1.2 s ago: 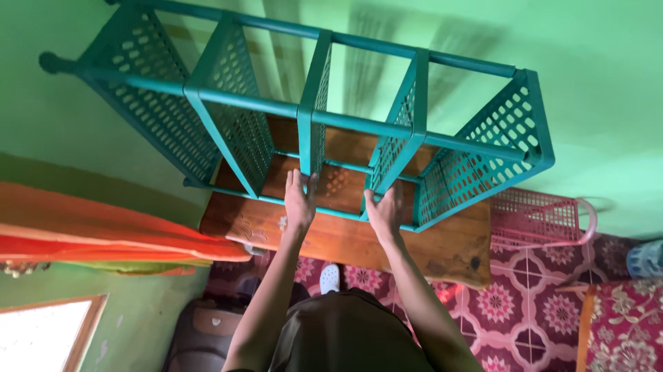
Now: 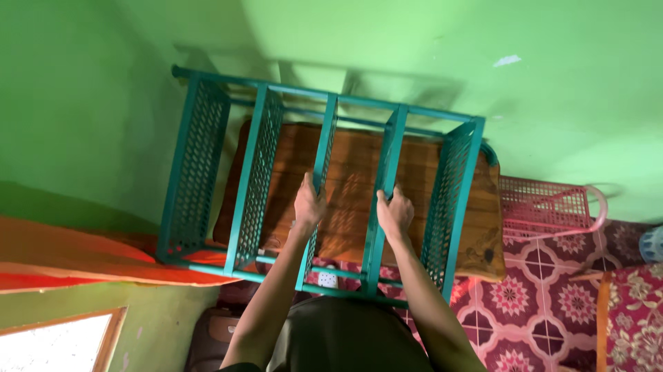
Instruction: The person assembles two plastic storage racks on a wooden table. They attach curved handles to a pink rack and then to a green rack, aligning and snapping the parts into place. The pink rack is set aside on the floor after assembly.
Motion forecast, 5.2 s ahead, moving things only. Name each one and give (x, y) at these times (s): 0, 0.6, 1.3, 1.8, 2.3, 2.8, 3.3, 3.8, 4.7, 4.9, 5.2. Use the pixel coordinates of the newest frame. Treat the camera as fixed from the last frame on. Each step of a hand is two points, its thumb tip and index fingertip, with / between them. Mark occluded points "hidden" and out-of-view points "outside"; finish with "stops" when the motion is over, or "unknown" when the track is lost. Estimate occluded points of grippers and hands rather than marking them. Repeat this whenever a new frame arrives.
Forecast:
green plastic storage rack: (323, 181) (310, 169) (323, 186) (334, 191) (336, 202) (338, 196) (340, 196) (340, 198) (345, 192) stops
left hand: (321, 185)/(315, 177) (313, 171)/(308, 160) (372, 247)/(366, 233) (398, 276)/(375, 262) (405, 275)/(377, 256) (448, 291)/(428, 273) (454, 295)/(425, 282) (451, 298)/(419, 286) (453, 297)/(414, 293) (457, 298)/(417, 296) (457, 298)/(418, 298)
right hand: (380, 190)/(387, 184) (369, 173)/(379, 169) (372, 212)/(389, 197) (406, 281)/(404, 268) (442, 298)/(442, 275) (444, 287)/(446, 277) (445, 290)/(446, 280) (441, 289)/(444, 279) (442, 291)/(445, 279) stops

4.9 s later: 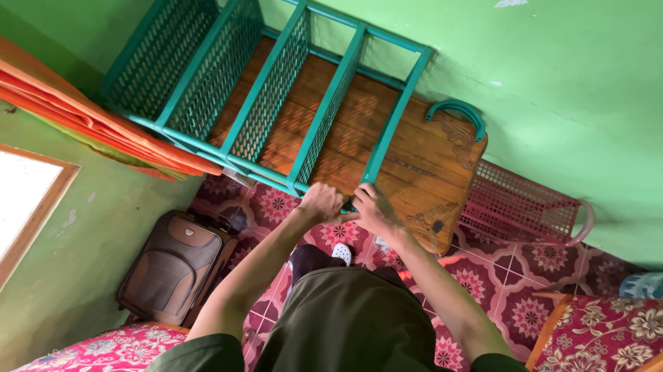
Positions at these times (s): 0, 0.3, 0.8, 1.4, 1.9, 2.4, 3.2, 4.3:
green plastic storage rack: (271, 91) (270, 94) (270, 95) (274, 84) (266, 88) (274, 85) (253, 75) (203, 72)
left hand: (358, 221)/(323, 213) (359, 222)/(323, 214) (361, 220)/(340, 208) (362, 214)/(335, 201) (360, 218)/(348, 188) (300, 187)/(294, 182) (295, 158)/(288, 170) (221, 144)/(233, 134)
right hand: (352, 215)/(356, 205) (353, 215)/(356, 205) (352, 216)/(357, 202) (356, 210)/(358, 200) (353, 207)/(355, 195) (331, 196)/(337, 184) (303, 190)/(312, 178) (281, 169)/(280, 150)

